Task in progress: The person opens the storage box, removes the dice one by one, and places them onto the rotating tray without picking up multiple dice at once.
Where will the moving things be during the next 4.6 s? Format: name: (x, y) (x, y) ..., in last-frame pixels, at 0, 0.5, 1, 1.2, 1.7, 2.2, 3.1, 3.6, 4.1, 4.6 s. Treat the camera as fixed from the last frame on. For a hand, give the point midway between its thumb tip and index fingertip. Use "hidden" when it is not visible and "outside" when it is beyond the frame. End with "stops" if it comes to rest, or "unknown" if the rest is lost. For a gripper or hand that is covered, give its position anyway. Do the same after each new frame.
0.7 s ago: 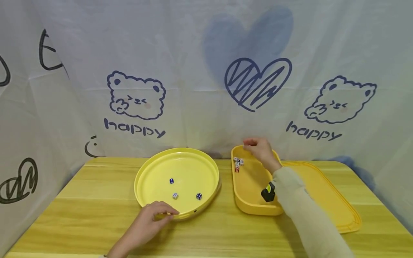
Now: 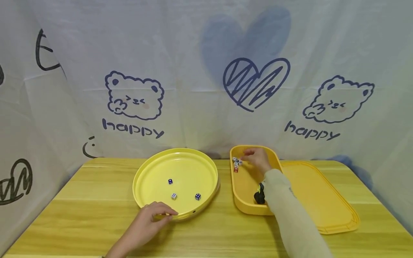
white die with dark pips: (240, 163) (240, 161) (240, 160) (240, 160) (246, 158) (246, 149) (240, 151) (236, 161) (225, 170) (212, 184)
right hand: (239, 155) (238, 163) (239, 162) (239, 162) (243, 158) (241, 149) (237, 150) (231, 160) (222, 169) (209, 182)

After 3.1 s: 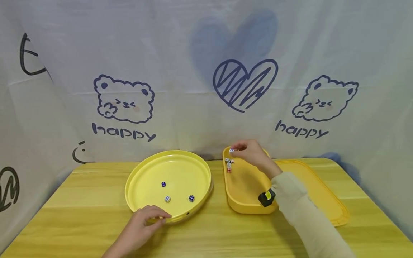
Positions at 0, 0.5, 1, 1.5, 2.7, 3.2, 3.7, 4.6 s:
white die with dark pips: (232, 151) (227, 161) (217, 170) (205, 185) (194, 196) (179, 205) hidden hidden
right hand: (229, 150) (223, 161) (214, 170) (202, 183) (192, 192) (194, 190) (197, 187) (201, 183)

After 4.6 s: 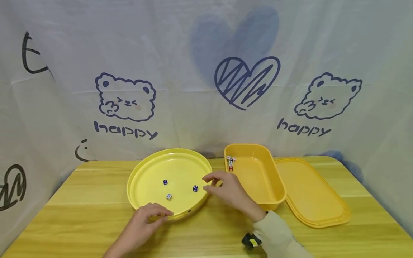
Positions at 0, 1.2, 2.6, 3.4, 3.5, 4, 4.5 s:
white die with colored pips: (229, 158) (229, 158) (229, 158) (230, 155) (230, 154) (232, 153) (226, 147)
right hand: (203, 181) (225, 140) (229, 156) (227, 156) (228, 155) (229, 153) (223, 147)

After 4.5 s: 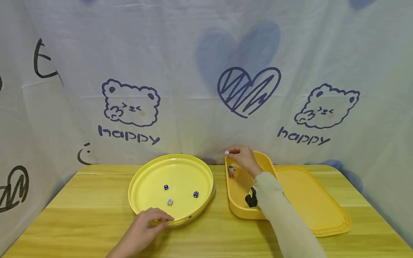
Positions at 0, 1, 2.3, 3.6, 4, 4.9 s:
white die with colored pips: (227, 153) (218, 156) (196, 188) (182, 213) stops
right hand: (224, 153) (217, 157) (195, 187) (192, 191) (194, 190) (226, 143)

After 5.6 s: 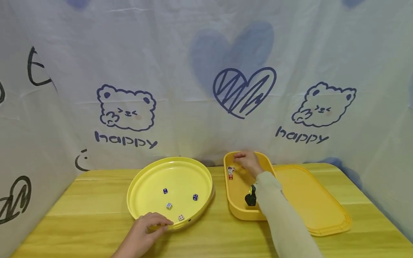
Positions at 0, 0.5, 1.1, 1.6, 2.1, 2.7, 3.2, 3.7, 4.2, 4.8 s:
white die with red pips: (233, 169) (233, 169) (234, 167) (236, 161) (235, 153) (229, 149) (222, 158) (218, 170) (214, 182) (198, 199)
right hand: (231, 157) (232, 166) (230, 166) (232, 160) (231, 152) (226, 149) (219, 158) (215, 170) (211, 180) (196, 196)

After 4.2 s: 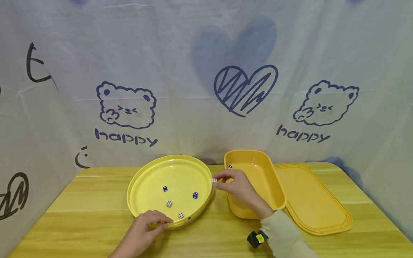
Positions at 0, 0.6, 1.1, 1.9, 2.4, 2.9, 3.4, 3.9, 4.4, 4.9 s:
white die with red pips: (214, 181) (198, 197) (194, 204) (170, 195) stops
right hand: (211, 179) (196, 194) (192, 201) (193, 199) (194, 199) (197, 189) (219, 152) (228, 146) (229, 159) (229, 164)

